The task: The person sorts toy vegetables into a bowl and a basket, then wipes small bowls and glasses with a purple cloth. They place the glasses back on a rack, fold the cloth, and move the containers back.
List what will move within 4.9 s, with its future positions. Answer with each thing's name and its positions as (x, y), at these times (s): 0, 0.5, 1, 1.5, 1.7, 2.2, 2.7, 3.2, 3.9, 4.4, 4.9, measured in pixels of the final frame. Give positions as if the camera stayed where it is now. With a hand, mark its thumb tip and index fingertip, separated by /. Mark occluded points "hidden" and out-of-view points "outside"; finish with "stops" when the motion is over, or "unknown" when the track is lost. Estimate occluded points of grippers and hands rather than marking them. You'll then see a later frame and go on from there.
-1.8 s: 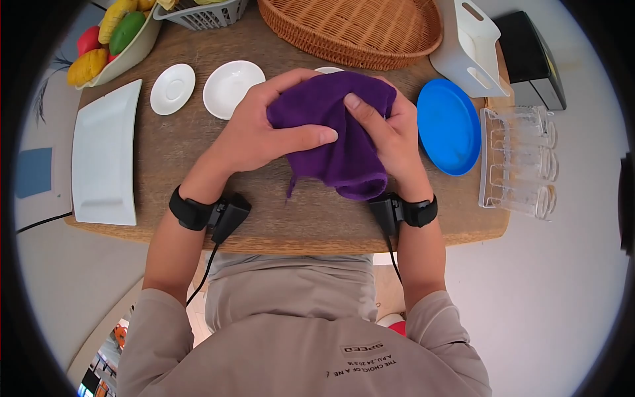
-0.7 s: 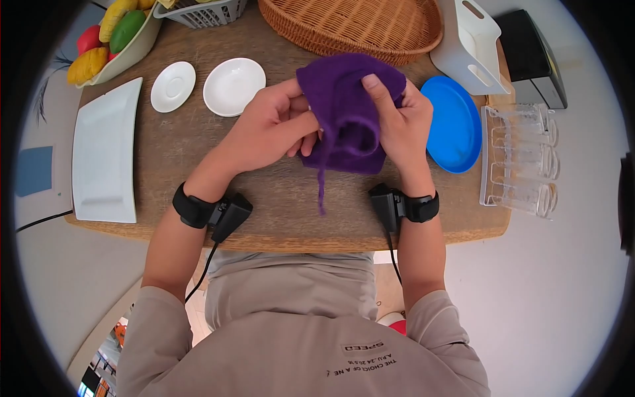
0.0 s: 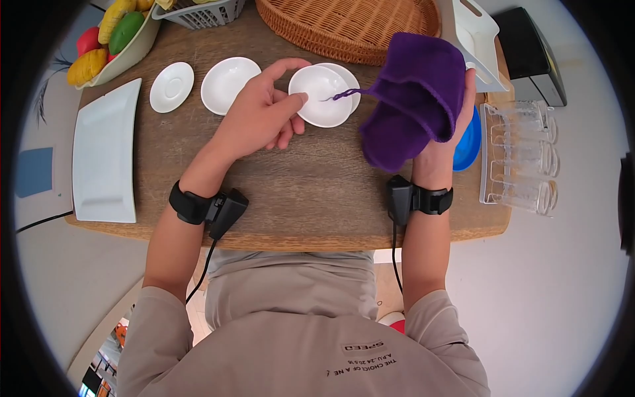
purple cloth: (415, 99) (410, 101) (401, 100) (397, 101) (391, 102) (371, 101) (353, 109) (345, 101) (358, 95) (349, 96) (340, 97)
small white bowl: (230, 85) (230, 85) (237, 84) (241, 85) (256, 75) (318, 170) (321, 195) (319, 151) (311, 100) (312, 95) (308, 97)
left hand: (306, 98)/(310, 72) (319, 103)/(320, 81) (230, 70)/(227, 51) (228, 63)/(226, 57) (236, 56)/(234, 52) (311, 140)/(320, 128) (316, 165)/(326, 155) (313, 115)/(321, 71) (292, 72)/(297, 65) (292, 69)/(302, 66) (302, 74)/(308, 66)
right hand: (474, 78)/(440, 51) (469, 80)/(440, 55) (439, 104)/(439, 105) (441, 100)/(432, 84) (438, 99)/(425, 79) (388, 77)/(374, 65) (351, 117)/(345, 89) (344, 136)/(335, 91) (359, 123)/(356, 68) (379, 110)/(352, 74) (368, 119)/(341, 84)

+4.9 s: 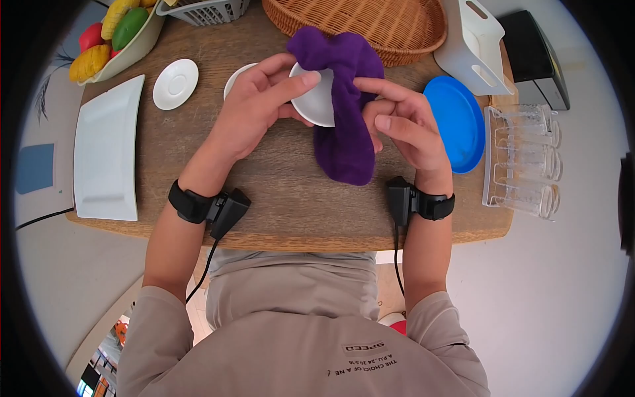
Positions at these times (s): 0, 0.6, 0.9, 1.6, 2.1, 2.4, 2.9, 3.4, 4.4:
purple cloth: (347, 97) (339, 92) (337, 92) (334, 93) stops
small white bowl: (316, 96) (305, 100) (303, 97) (303, 92) stops
left hand: (310, 73)/(316, 65) (317, 81)/(322, 73) (321, 85)/(325, 70) (324, 96)/(326, 74) (325, 94)/(326, 74) (321, 97)/(324, 75) (320, 95)/(325, 75) (322, 96)/(325, 77) (325, 97)/(326, 77)
right hand: (376, 120)/(348, 85) (365, 134)/(335, 97) (358, 140)/(333, 99) (357, 130)/(335, 104) (350, 128)/(336, 100) (347, 123)/(338, 97) (346, 119)/(337, 100) unknown

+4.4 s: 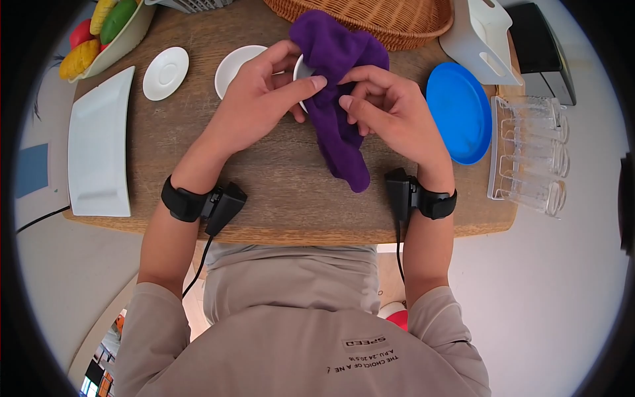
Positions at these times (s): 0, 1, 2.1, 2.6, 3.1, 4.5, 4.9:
purple cloth: (333, 81) (338, 82) (336, 80) (335, 77) (360, 80) (426, 91) (418, 95)
small white bowl: (303, 75) (306, 77) (305, 77) (303, 75) (326, 87) (273, 49) (235, 54)
left hand: (322, 81)/(324, 60) (327, 89)/(321, 68) (327, 90)/(320, 71) (319, 83)/(318, 67) (327, 99)/(351, 67) (247, 38)/(262, 24) (221, 41)/(226, 27)
right hand: (343, 102)/(337, 89) (346, 101)/(341, 88) (346, 103)/(344, 90) (349, 96)/(345, 79) (357, 93)/(369, 44) (476, 72)/(452, 52) (455, 73)/(433, 54)

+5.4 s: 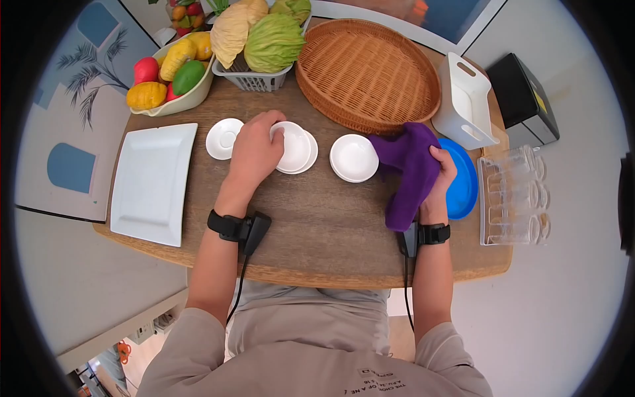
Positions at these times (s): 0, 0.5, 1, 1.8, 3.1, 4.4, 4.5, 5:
purple cloth: (411, 169) (409, 171) (390, 176) (389, 174) (372, 162) (375, 174) (373, 177) (370, 186)
small white bowl: (354, 157) (354, 157) (354, 157) (346, 160) (340, 148) (336, 161) (336, 160) (338, 167)
left hand: (280, 129)/(281, 121) (302, 124)/(293, 123) (346, 171)/(338, 152) (332, 161)/(329, 146) (353, 168)/(355, 147) (352, 174)/(360, 139) (347, 178)/(357, 140) (341, 190)/(359, 154)
right hand: (434, 146)/(420, 140) (429, 144)/(412, 137) (403, 142)/(386, 142) (402, 144)/(391, 134) (390, 170)/(392, 133) (405, 160)/(379, 142) (406, 161)/(380, 142) (378, 167)/(374, 152)

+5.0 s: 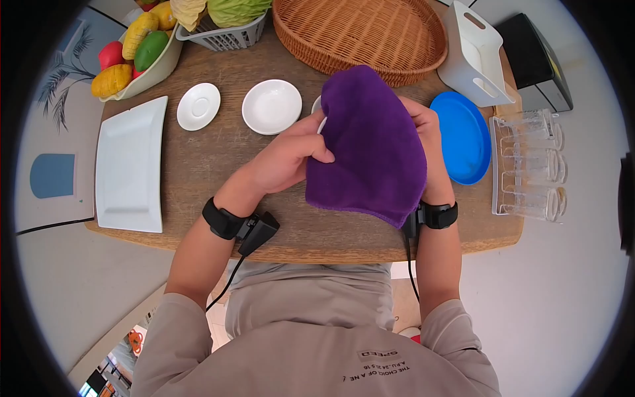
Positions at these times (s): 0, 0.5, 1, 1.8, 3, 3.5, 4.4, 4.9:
purple cloth: (365, 147) (359, 135) (355, 129) (355, 126) (354, 123) (354, 126) (366, 129) (368, 137)
left hand: (327, 153)/(350, 108) (327, 151)/(341, 106) (351, 131)/(350, 103) (352, 134)/(350, 108) (343, 130)/(347, 104) (344, 128)/(350, 100) (345, 132)/(345, 89) (355, 145)/(353, 101)
right hand: (374, 123)/(369, 105) (379, 119)/(368, 97) (368, 114)/(360, 103) (366, 116)/(364, 100) (359, 125)/(359, 100) (365, 126)/(367, 88) (403, 114)/(383, 116) (380, 133)/(365, 91)

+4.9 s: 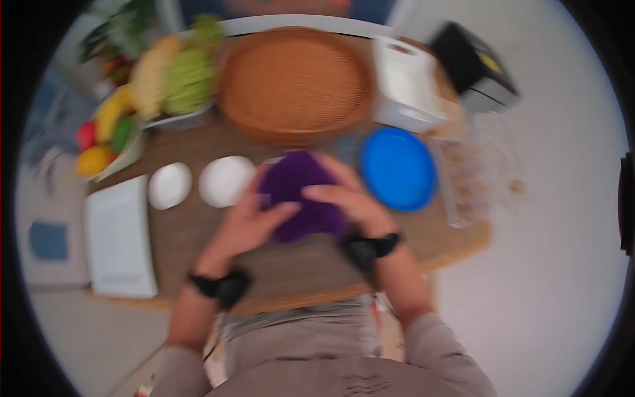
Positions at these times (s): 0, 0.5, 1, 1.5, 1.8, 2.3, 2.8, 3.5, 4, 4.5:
purple cloth: (302, 195) (308, 192) (325, 185) (357, 153) (353, 154) (355, 153) (340, 159) (314, 174) (311, 177) (325, 158)
small white bowl: (265, 188) (270, 188) (274, 188) (191, 191) (203, 182) (225, 176) stops
left hand: (293, 203)/(287, 166) (269, 192)/(284, 167) (295, 181)/(293, 161) (183, 201)/(180, 183) (196, 193)/(196, 178) (212, 173)/(203, 164) (273, 193)/(264, 213) (268, 190)/(257, 211) (261, 194)/(256, 211) (271, 183)/(269, 201)
right hand: (306, 191)/(293, 156) (314, 162)/(302, 161) (334, 157)/(330, 166) (382, 130)/(367, 135) (377, 129)/(361, 133) (379, 128)/(362, 132) (359, 130)/(343, 138) (322, 141)/(318, 153) (320, 144)/(316, 155) (351, 130)/(328, 127)

